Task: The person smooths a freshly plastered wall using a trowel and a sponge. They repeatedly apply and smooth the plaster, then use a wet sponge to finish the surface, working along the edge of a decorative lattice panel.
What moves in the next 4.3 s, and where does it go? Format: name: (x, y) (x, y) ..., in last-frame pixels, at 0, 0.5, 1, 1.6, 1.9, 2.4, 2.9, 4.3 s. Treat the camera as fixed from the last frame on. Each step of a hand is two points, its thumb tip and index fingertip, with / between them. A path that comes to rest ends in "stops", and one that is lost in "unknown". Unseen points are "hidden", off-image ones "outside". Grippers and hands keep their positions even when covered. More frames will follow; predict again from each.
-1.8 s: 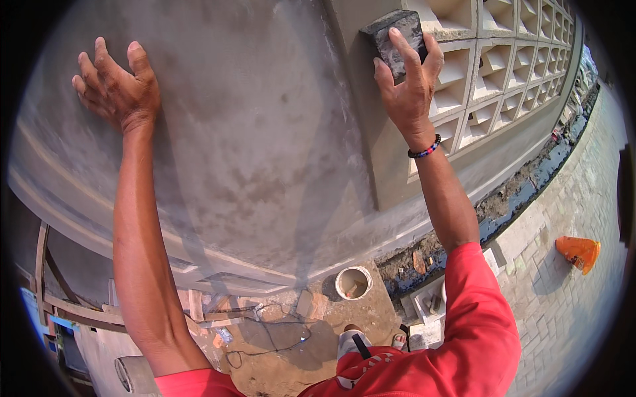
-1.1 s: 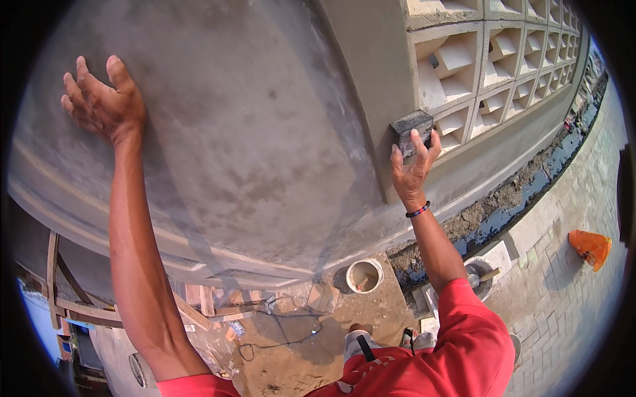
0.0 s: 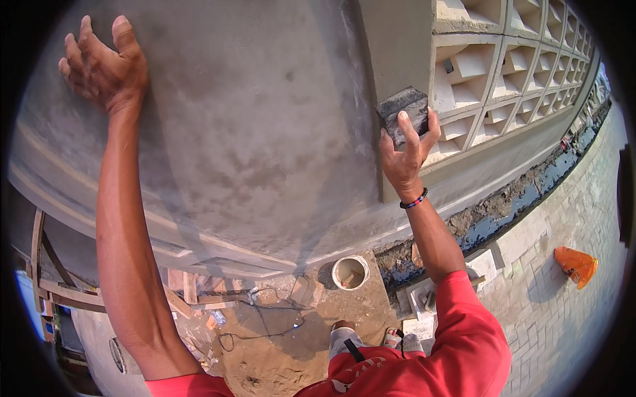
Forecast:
dark gray sponge block: (404, 115) (419, 66) (421, 137) (399, 107) (405, 1) (411, 62) (430, 84) (399, 11)
left hand: (126, 15)/(85, 16) (130, 15)/(89, 14) (126, 18)/(87, 18) (122, 23)/(86, 22) (130, 22)/(93, 19) (134, 18)/(94, 17) (140, 12)/(100, 9) (127, 22)/(88, 22)
right hand: (388, 128)/(400, 109) (398, 84)/(414, 58) (395, 151)/(418, 133) (379, 123)/(400, 99) (378, 24)/outside (389, 88)/(404, 56) (413, 104)/(427, 79) (383, 35)/outside

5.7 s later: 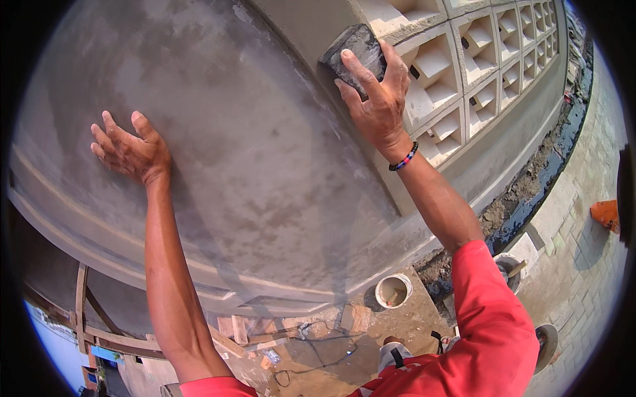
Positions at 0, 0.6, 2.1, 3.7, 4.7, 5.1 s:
dark gray sponge block: (355, 59) (383, 91) (398, 120) (366, 78) outside outside
left hand: (137, 111)/(104, 113) (141, 109)/(108, 110) (142, 109)/(109, 108) (146, 106)/(114, 105) (148, 104)/(114, 104) (151, 102)/(115, 102)
right hand: (339, 86)/(339, 56) (374, 119)/(374, 89) (384, 142)/(394, 116) (363, 106)/(354, 76) outside unknown

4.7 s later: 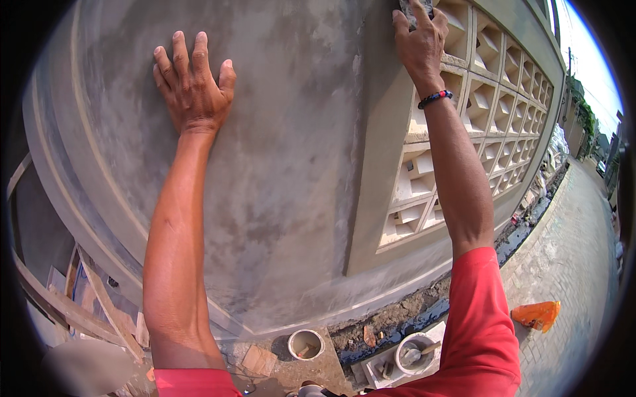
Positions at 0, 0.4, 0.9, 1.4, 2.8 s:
dark gray sponge block: (415, 10) (407, 19) (397, 32) (401, 83) (375, 213)
right hand: (391, 25)/outside outside (382, 49)/(389, 19) (382, 100)/(396, 72) (362, 231)/(372, 215)

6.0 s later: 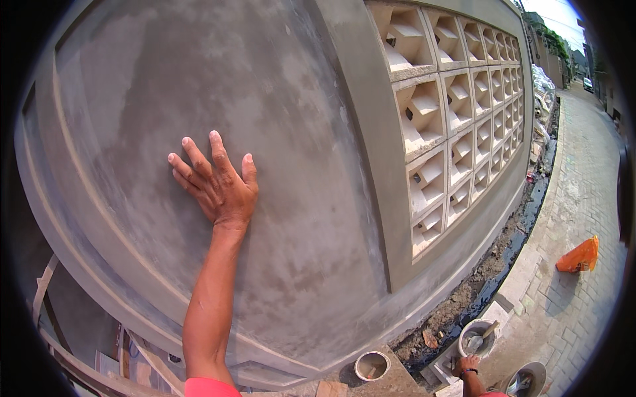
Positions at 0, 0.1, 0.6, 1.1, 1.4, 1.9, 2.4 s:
dark gray sponge block: (456, 365) (456, 353) (387, 47) (362, 27) (370, 0) (367, 11) (366, 49)
right hand: (450, 369)/(458, 361) (451, 355)/(458, 346) (381, 66)/(390, 31) (355, 43)/(358, 16) (356, 5)/outside (358, 22)/outside (361, 64)/(361, 35)

